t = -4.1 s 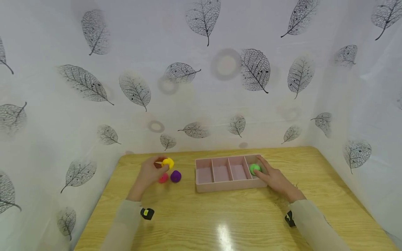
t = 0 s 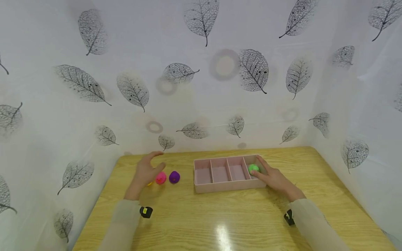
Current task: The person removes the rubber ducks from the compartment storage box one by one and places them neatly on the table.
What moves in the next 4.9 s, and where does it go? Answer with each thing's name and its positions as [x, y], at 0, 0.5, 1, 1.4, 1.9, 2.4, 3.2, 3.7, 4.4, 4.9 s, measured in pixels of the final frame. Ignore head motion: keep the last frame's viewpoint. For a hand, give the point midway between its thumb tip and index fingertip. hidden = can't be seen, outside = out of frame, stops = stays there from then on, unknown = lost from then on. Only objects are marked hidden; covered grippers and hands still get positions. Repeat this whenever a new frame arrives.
left hand: [163, 159] [180, 155] [204, 153] [218, 154] [234, 159] [247, 161] [252, 164] [252, 166] [252, 168] [254, 169]

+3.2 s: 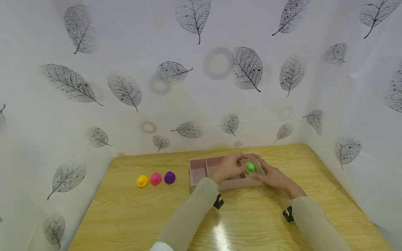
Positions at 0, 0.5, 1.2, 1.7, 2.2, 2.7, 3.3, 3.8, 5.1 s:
green rubber duck: [249, 168] [249, 168] [249, 168] [250, 168] [251, 168] [252, 169] [251, 168] [253, 168] [247, 158]
left hand: [247, 163] [247, 164] [248, 167] [249, 167] [251, 169] [251, 169] [252, 170] [253, 169] [247, 159]

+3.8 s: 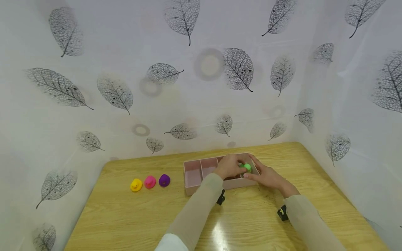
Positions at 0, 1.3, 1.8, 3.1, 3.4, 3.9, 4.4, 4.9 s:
green rubber duck: [247, 168] [240, 159] [240, 158] [215, 156] [208, 156] [192, 158] [178, 159] [163, 162]
left hand: [247, 169] [241, 159] [239, 157] [216, 156] [207, 155] [190, 157] [175, 158] [160, 160]

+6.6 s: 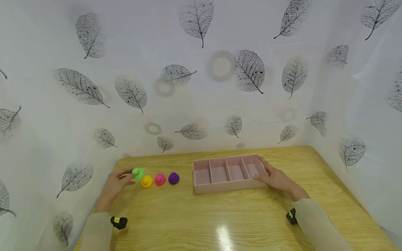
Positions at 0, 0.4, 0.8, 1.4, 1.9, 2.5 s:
green rubber duck: [138, 174] [135, 178] [133, 180] [134, 182] stops
left hand: [134, 171] [131, 175] [130, 178] [130, 181] [132, 182] [134, 182]

